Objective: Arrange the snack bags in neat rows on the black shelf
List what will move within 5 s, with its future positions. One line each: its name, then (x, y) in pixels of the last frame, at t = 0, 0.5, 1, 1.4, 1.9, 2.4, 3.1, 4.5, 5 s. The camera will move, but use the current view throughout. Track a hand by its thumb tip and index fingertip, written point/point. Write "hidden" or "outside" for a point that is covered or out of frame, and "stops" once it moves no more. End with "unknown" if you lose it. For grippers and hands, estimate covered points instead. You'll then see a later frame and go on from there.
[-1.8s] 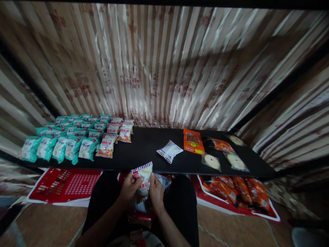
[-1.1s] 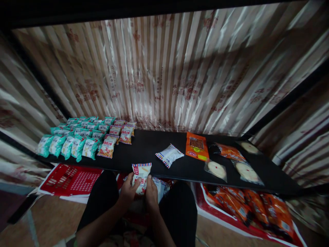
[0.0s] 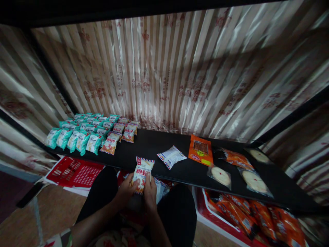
white shrimp snack bag with striped edges: (142, 174) (140, 172) (135, 166) (129, 161) (126, 157) (129, 147) (129, 139) (126, 143) (126, 143)
left hand: (139, 180)/(139, 175) (136, 176)/(137, 172) (131, 172)/(132, 168) (124, 165)/(126, 163) (120, 161)/(121, 158) (122, 151)/(122, 148) (122, 148)/(124, 142) (123, 156)/(128, 151) (149, 165)/(154, 161)
right hand: (148, 173)/(144, 175) (143, 170)/(140, 171) (137, 165)/(135, 168) (128, 164)/(129, 164) (122, 159)/(124, 159) (125, 150)/(128, 150) (127, 144)/(130, 144) (136, 151)/(140, 147) (172, 166)/(175, 161)

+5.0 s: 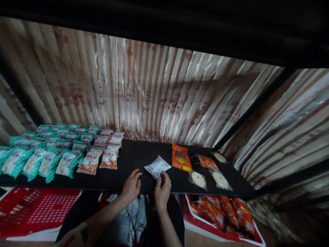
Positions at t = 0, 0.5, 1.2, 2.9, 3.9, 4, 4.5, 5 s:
white shrimp snack bag with striped edges: (158, 167) (159, 168) (155, 172) (138, 187) (141, 188) stops
left hand: (138, 180)/(143, 175) (147, 176)/(148, 167) (144, 180)/(147, 176) (132, 191)/(125, 183) (133, 198)/(140, 189) (133, 198)/(139, 189) (139, 211)/(140, 189) (132, 207)/(138, 189)
right hand: (161, 178)/(163, 172) (162, 176)/(165, 172) (159, 179)/(160, 175) (143, 187)/(141, 192) (142, 189)/(143, 194) unknown

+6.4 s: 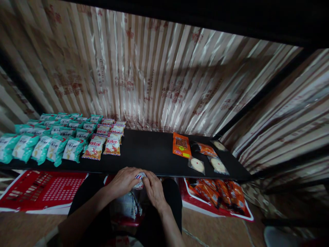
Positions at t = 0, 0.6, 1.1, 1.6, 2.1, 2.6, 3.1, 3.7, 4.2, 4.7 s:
white shrimp snack bag with striped edges: (139, 180) (137, 182) (138, 180) (136, 178) (134, 177) (134, 172) (127, 168) (122, 166) (119, 162) (115, 160)
left hand: (139, 180)/(145, 174) (138, 177)/(139, 174) (137, 171)/(137, 167) (137, 168)/(136, 168) (134, 169)/(134, 169) (132, 175)/(133, 173) (125, 172)/(126, 171) (120, 170)/(121, 170) (115, 166)/(116, 164) (111, 164)/(111, 161)

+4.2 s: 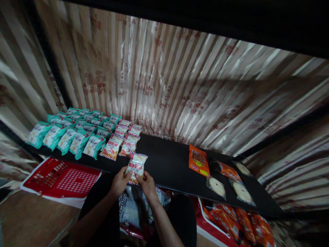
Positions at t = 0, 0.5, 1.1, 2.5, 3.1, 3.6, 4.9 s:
white shrimp snack bag with striped edges: (136, 168) (132, 165) (124, 158) (113, 149) stops
left hand: (132, 172)/(131, 169) (127, 168)/(126, 165) (117, 163)/(116, 158) (106, 166)/(107, 156) (106, 164)/(107, 155) (107, 162)/(109, 154) (112, 156)/(115, 148)
right hand: (136, 175)/(137, 171) (132, 171)/(132, 169) (122, 165)/(123, 164) (112, 156)/(116, 154) (112, 154)/(115, 153) (112, 154)/(114, 153) (125, 125)/(123, 126)

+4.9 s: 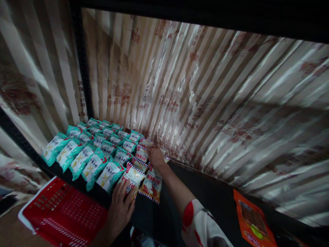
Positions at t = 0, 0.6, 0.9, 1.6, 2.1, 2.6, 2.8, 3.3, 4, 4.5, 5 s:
left hand: (130, 198)/(136, 187) (137, 152)/(142, 153) (142, 148)/(145, 150) (142, 155)/(147, 149) (142, 153)/(144, 150) (140, 153)/(140, 155) (139, 153)/(138, 156) (137, 154)/(139, 157) (138, 152)/(141, 155) (139, 152)/(141, 154) (115, 191)/(115, 182)
right hand: (148, 151)/(146, 151) (148, 148)/(146, 149) (150, 145)/(149, 145) (150, 145)/(149, 144) (145, 162)/(144, 163) (144, 161)/(143, 162) (145, 158)/(144, 159) (146, 158)/(145, 158) (143, 164)/(144, 164) (141, 169)/(141, 170) (141, 167)/(140, 167)

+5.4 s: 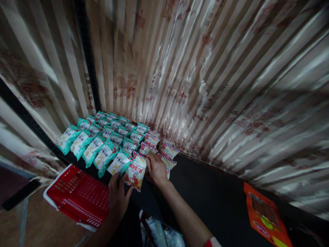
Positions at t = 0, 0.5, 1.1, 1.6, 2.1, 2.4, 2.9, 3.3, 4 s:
left hand: (129, 184)/(127, 175) (131, 185)/(126, 176) (133, 188)/(131, 179) (149, 218)/(156, 210) outside/(166, 242) outside outside outside outside
right hand: (147, 159)/(146, 157) (170, 181)/(173, 173) (166, 183)/(169, 173) (170, 195)/(170, 185) (172, 243)/(165, 232) outside outside outside outside

